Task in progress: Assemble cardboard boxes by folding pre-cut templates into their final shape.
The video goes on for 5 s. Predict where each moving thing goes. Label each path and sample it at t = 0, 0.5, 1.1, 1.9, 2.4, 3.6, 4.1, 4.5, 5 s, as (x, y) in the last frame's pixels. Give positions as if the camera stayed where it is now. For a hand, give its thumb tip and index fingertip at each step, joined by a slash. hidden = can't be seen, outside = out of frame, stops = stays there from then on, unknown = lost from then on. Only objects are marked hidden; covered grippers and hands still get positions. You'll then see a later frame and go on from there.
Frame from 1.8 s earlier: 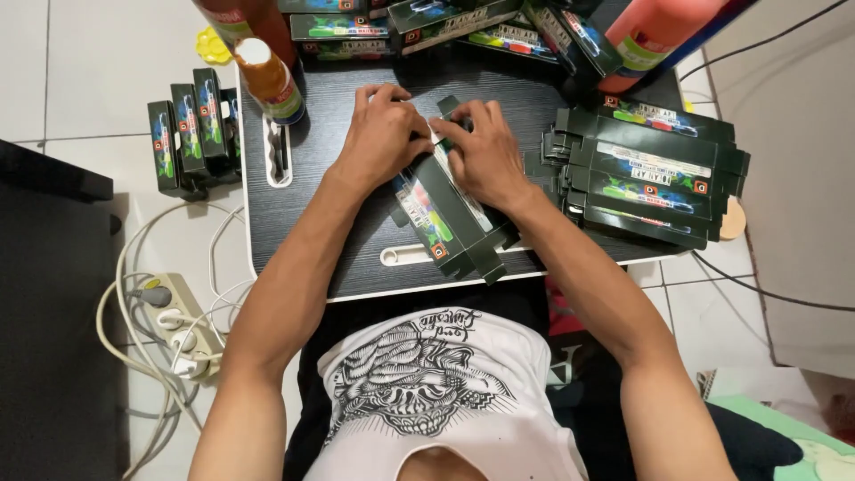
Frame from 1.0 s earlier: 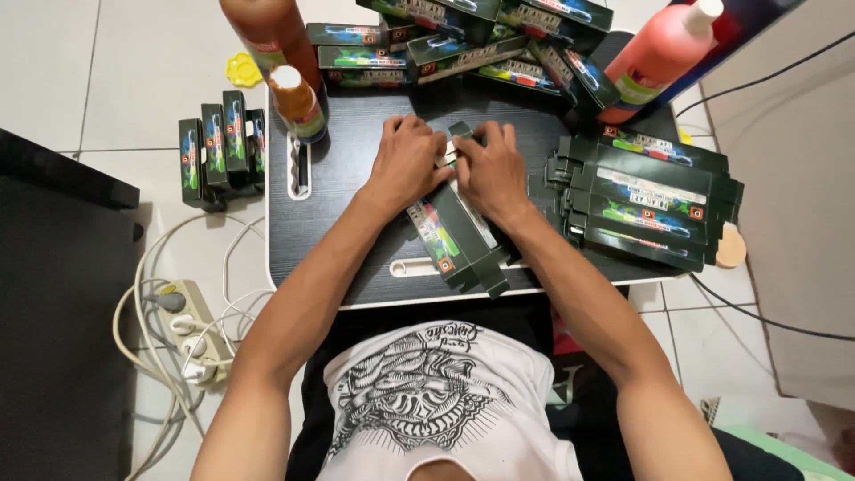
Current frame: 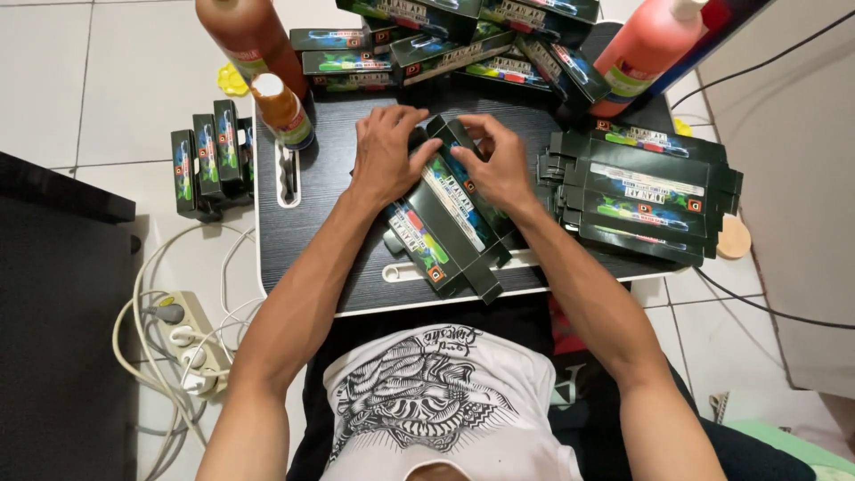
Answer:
dark green printed cardboard box template: (445, 214) (444, 222) (441, 212) (480, 93) (457, 191) (459, 194) (461, 197) (461, 195) (456, 199)
left hand: (438, 144)/(427, 114) (435, 154)/(429, 147) (429, 137)/(426, 133) (404, 95)/(387, 86) (414, 132)/(416, 123) (429, 137)/(427, 116) (437, 138)/(428, 133) (440, 137)/(434, 131) (426, 117)/(423, 110)
right hand: (452, 151)/(459, 115) (451, 154)/(455, 124) (444, 157)/(448, 119) (545, 94)/(559, 82) (468, 158)/(495, 159) (470, 133)/(475, 126) (464, 137)/(490, 143) (469, 133)/(478, 130) (464, 134)/(466, 119)

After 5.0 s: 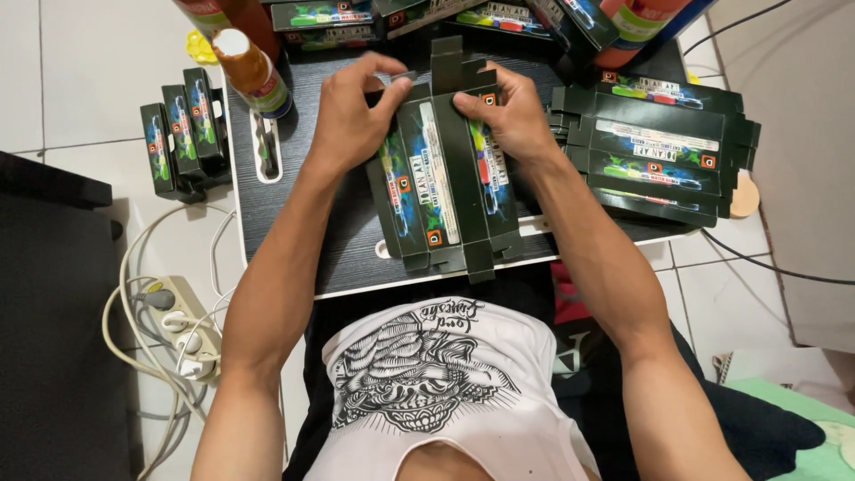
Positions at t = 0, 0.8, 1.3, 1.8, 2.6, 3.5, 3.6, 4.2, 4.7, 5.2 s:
dark green printed cardboard box template: (445, 171) (452, 211) (438, 199) (438, 188) (448, 183) (436, 201) (435, 201) (447, 151) (484, 145) (450, 121)
left hand: (408, 81)/(405, 73) (449, 151)/(446, 125) (442, 123)/(431, 130) (430, 109)/(422, 114) (457, 155)/(446, 98) (433, 91)/(426, 91) (441, 106)/(426, 82) (309, 20)/(335, 19) (449, 120)/(449, 96) (487, 167)/(484, 132)
right hand: (451, 99)/(453, 81) (447, 115)/(450, 99) (443, 112)/(449, 89) (448, 109)/(449, 100) (465, 94)/(468, 82) (437, 117)/(439, 105) (436, 116)/(440, 103) (501, 63)/(500, 76) (523, 48)/(525, 29) (518, 70)/(469, 62)

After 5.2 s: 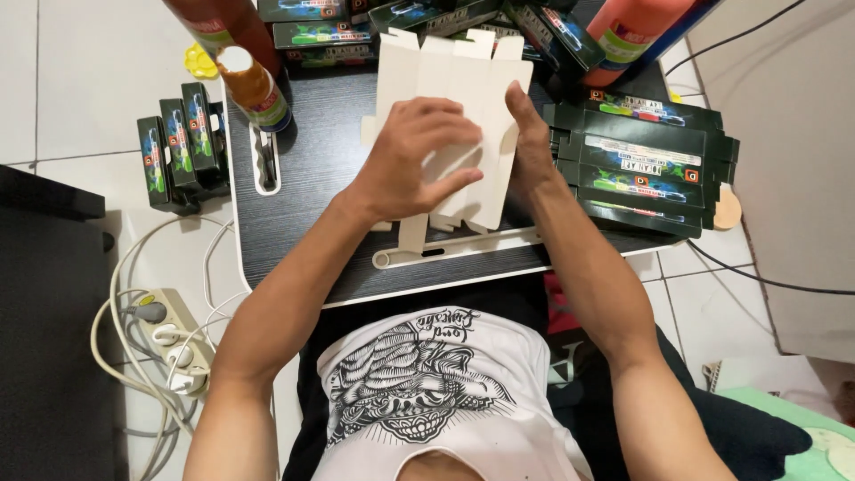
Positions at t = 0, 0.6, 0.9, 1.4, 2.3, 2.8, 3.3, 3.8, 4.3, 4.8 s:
dark green printed cardboard box template: (448, 134) (438, 153) (441, 165) (442, 156) (409, 139) (372, 130) (374, 133) (433, 143) (451, 158) (457, 167)
left hand: (483, 177)/(481, 144) (402, 114)/(416, 81) (430, 106)/(419, 67) (430, 75)/(423, 61) (350, 40)/(400, 46) (294, 55)/(364, 94) (289, 59)/(382, 71) (426, 89)/(416, 80) (420, 101)/(400, 67) (458, 120)/(441, 62)
right hand: (512, 86)/(466, 79) (467, 120)/(469, 78) (467, 90)/(463, 72) (460, 83)/(440, 54) (416, 118)/(424, 114) (405, 133)/(406, 191) (406, 132)/(402, 193) (445, 97)/(443, 79) (454, 112)/(468, 74) (460, 97)/(471, 92)

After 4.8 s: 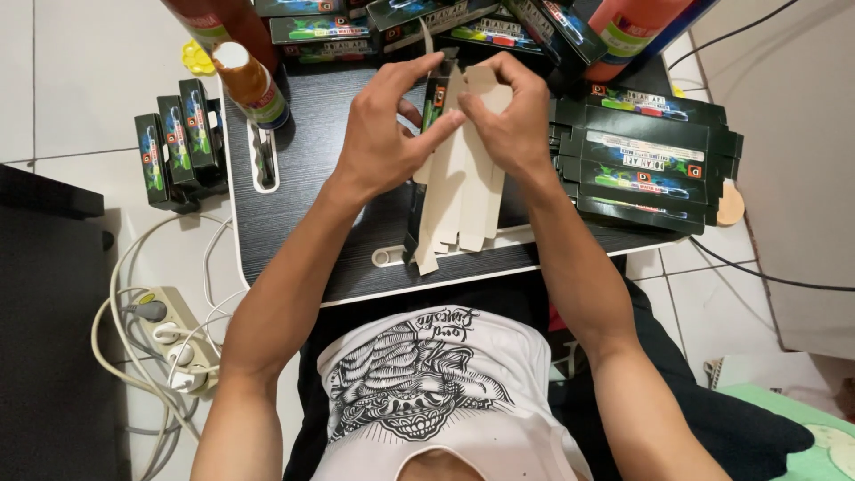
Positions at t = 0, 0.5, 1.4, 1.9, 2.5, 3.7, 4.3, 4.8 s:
dark green printed cardboard box template: (457, 163) (458, 160) (449, 159) (466, 173) (440, 182) (408, 195) (422, 194) (440, 200)
left hand: (458, 116)/(440, 57) (438, 91)/(442, 56) (453, 121)/(447, 91) (456, 111)/(442, 102) (423, 83)/(413, 99) (431, 99)/(415, 118) (430, 95)/(412, 115) (437, 110)/(425, 118)
right hand: (460, 92)/(471, 87) (473, 68)/(471, 62) (465, 92)/(456, 101) (480, 66)/(478, 72) (460, 87)/(459, 73) (430, 114)/(435, 114) (434, 115)/(441, 120) (445, 106)/(441, 114)

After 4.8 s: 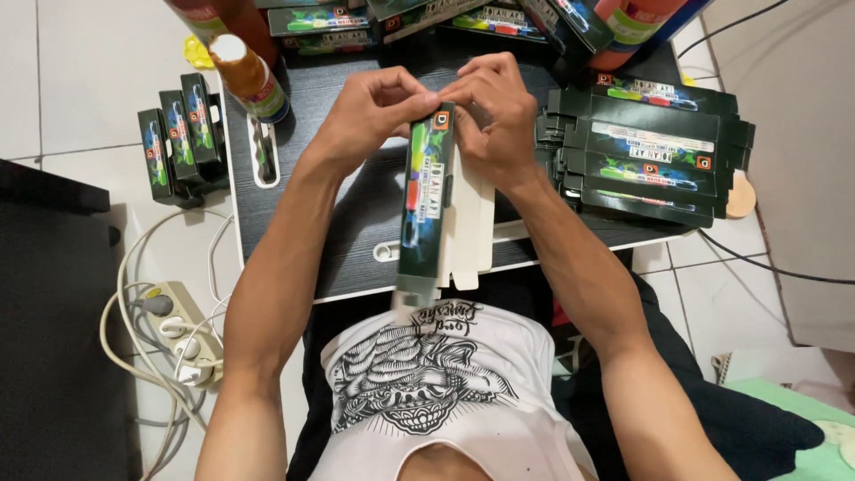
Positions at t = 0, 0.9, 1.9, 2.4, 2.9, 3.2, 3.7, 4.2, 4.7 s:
dark green printed cardboard box template: (442, 194) (488, 69) (460, 55) (468, 93) (431, 121) (432, 118) (442, 125) (445, 128) (436, 125)
left hand: (438, 101)/(426, 109) (421, 158)/(394, 107) (446, 149)/(416, 145) (448, 168)/(438, 85) (442, 138)/(406, 59) (419, 151)/(413, 70) (423, 138)/(417, 89) (431, 143)/(424, 101) (429, 142)/(417, 105)
right hand: (447, 97)/(442, 105) (586, 105)/(610, 60) (516, 68)/(517, 35) (477, 56)/(483, 26) (439, 83)/(441, 60) (454, 94)/(445, 80) (459, 107)/(454, 93) (467, 111)/(464, 93) (453, 112)/(451, 102)

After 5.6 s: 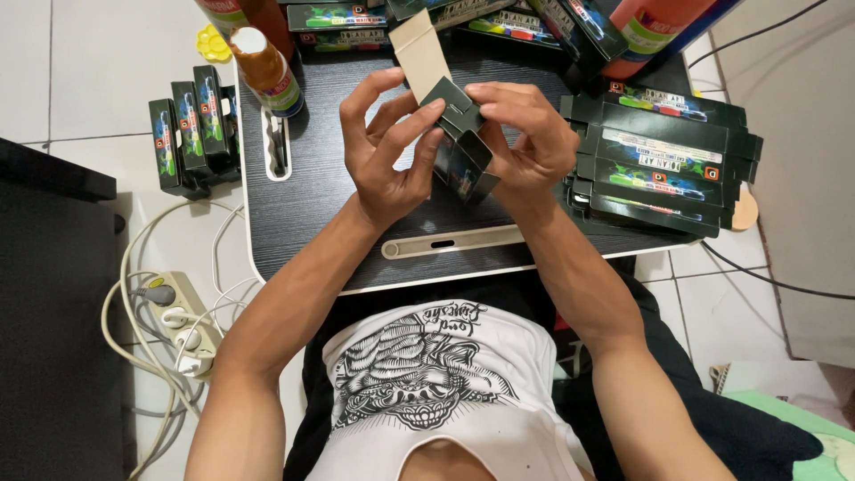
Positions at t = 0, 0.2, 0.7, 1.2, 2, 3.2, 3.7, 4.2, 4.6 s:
dark green printed cardboard box template: (457, 134) (452, 134) (463, 137) (460, 127) (457, 53) (444, 42) (448, 42) (451, 40) (410, 58)
left hand: (432, 124)/(436, 104) (426, 123)/(414, 97) (441, 127)/(433, 94) (432, 154)/(425, 139) (443, 120)/(430, 121) (436, 120)/(432, 123) (439, 128)/(429, 130) (372, 96)/(384, 58) (344, 72)/(383, 74)
right hand: (473, 115)/(484, 113) (470, 117)/(468, 115) (479, 104)/(479, 109) (495, 203)/(493, 126) (467, 116)/(498, 111) (433, 130)/(440, 119) (431, 135)/(440, 132) (433, 133)/(430, 132) (401, 143)/(399, 154)

